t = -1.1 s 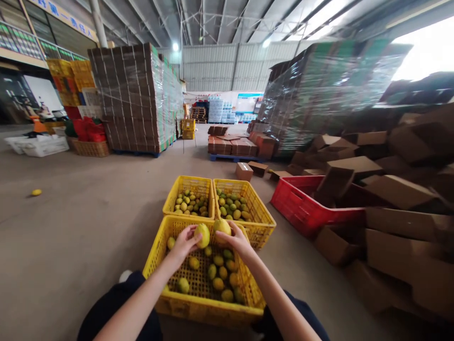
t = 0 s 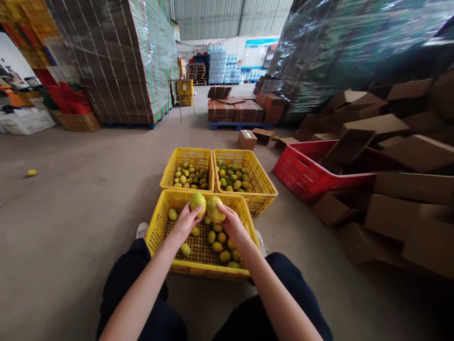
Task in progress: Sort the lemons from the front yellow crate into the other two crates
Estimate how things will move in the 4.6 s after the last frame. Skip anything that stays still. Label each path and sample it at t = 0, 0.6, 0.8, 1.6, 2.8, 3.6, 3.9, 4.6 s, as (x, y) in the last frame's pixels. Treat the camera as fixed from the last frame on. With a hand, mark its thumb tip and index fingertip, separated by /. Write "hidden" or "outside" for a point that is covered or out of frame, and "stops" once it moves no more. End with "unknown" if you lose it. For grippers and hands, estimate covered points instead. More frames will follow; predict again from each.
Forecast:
small yellow-green lemon: (198, 204) (198, 203) (200, 202) (194, 206) (188, 202) (189, 199) (192, 199) (197, 203)
large yellow-green lemon: (216, 209) (215, 208) (216, 208) hidden (219, 204) (225, 203) stops
left hand: (203, 204)/(201, 199) (203, 204)/(201, 200) (200, 204)/(197, 198) (203, 206)/(198, 201) (188, 194)/(192, 194) (198, 205)/(192, 192) (201, 207)/(192, 192) (203, 211)/(196, 195)

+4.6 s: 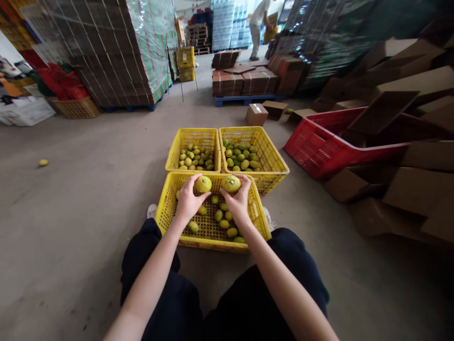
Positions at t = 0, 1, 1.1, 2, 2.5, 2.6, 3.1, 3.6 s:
small yellow-green lemon: (203, 185) (199, 185) (199, 185) (199, 179) (204, 178) (203, 182) (203, 187) (199, 196)
large yellow-green lemon: (231, 184) (216, 192) (217, 192) (222, 184) (221, 182) (220, 186) (219, 194) (229, 193)
left hand: (210, 193)/(201, 176) (188, 175)/(205, 185) (188, 176)/(205, 185) (205, 185)/(193, 175) (199, 179)/(199, 177) (197, 177)/(202, 177) (206, 182)/(205, 182) (196, 186)/(199, 181)
right hand: (221, 188)/(236, 177) (218, 181)/(210, 190) (220, 181)/(207, 192) (214, 189)/(226, 181) (226, 181)/(227, 178) (221, 183)/(220, 182) (217, 185)/(218, 188) (234, 183)/(224, 177)

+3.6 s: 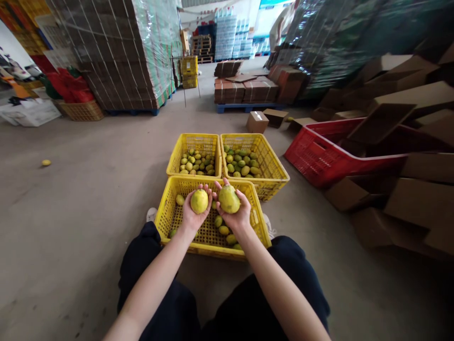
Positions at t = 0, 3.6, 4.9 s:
left hand: (197, 191)/(200, 186) (192, 216)/(191, 208) (185, 221)/(184, 214)
right hand: (234, 189)/(225, 183) (247, 184)/(246, 186) (229, 230)/(228, 227)

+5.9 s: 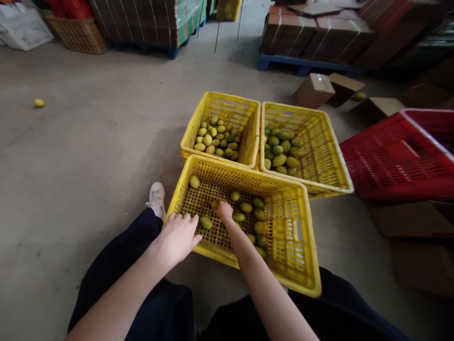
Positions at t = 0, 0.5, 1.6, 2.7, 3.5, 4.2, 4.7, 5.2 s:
small yellow lemon: (215, 205) (239, 234) (307, 295) (314, 259) (317, 265) (313, 272) (323, 301) (314, 279)
large green-tinged lemon: (235, 223) (222, 223) (300, 288) (283, 265) (291, 275) (282, 268) (277, 274) (274, 268)
left hand: (200, 234)/(198, 217) (215, 237)/(221, 197) (281, 259)/(262, 219) (272, 241)/(248, 199) (263, 241)/(260, 202) (265, 241)/(253, 196) (260, 230)/(243, 197) (254, 221)/(244, 199)
right hand: (214, 210)/(216, 204) (221, 215)/(221, 214) (275, 231)/(273, 234) (309, 227)/(294, 215) (274, 243)/(286, 219) (276, 239)/(278, 217) (298, 250)/(290, 227) (298, 239)/(286, 222)

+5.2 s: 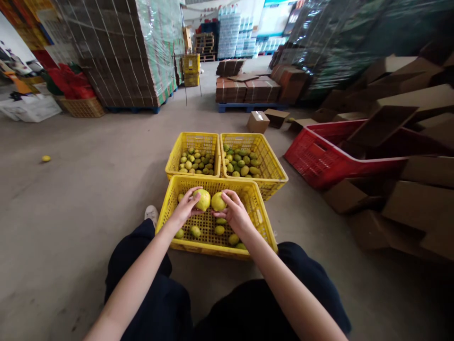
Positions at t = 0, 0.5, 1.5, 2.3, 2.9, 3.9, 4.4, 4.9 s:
small yellow lemon: (219, 202) (219, 200) (208, 200) (196, 195) (203, 195) (201, 200) stops
large green-tinged lemon: (201, 200) (200, 197) (201, 210) (204, 207) (219, 195) (218, 200) stops
left hand: (202, 193)/(203, 188) (199, 191)/(199, 189) (198, 197)/(203, 200) (195, 190)/(200, 192) (210, 202)/(204, 188) (196, 187)/(207, 202) stops
right hand: (221, 194)/(224, 194) (223, 193)/(228, 195) (198, 215)/(203, 200) (202, 215)/(203, 195) (213, 203)/(218, 187) (220, 190)/(212, 202) (221, 190)/(207, 204) (220, 192)/(209, 206)

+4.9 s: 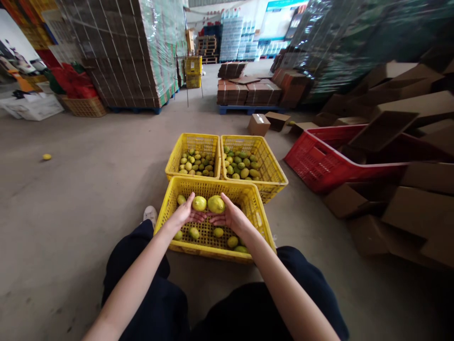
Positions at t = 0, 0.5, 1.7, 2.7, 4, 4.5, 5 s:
small yellow lemon: (199, 204) (200, 204) (199, 192) (203, 193) (204, 197) (201, 194) (202, 193)
large green-tinged lemon: (216, 205) (217, 205) (222, 195) (222, 196) (220, 199) (223, 196) (222, 194)
left hand: (194, 191)/(207, 206) (195, 192)/(207, 207) (205, 199)/(196, 187) (208, 201)/(200, 188) (198, 187)/(207, 202) (207, 196)/(198, 188) (208, 200)/(201, 188)
right hand: (220, 194)/(208, 208) (219, 194)/(207, 206) (215, 200)/(226, 190) (216, 202)/(224, 189) (225, 188)/(216, 200) (219, 195)/(227, 192) (215, 201)/(227, 190)

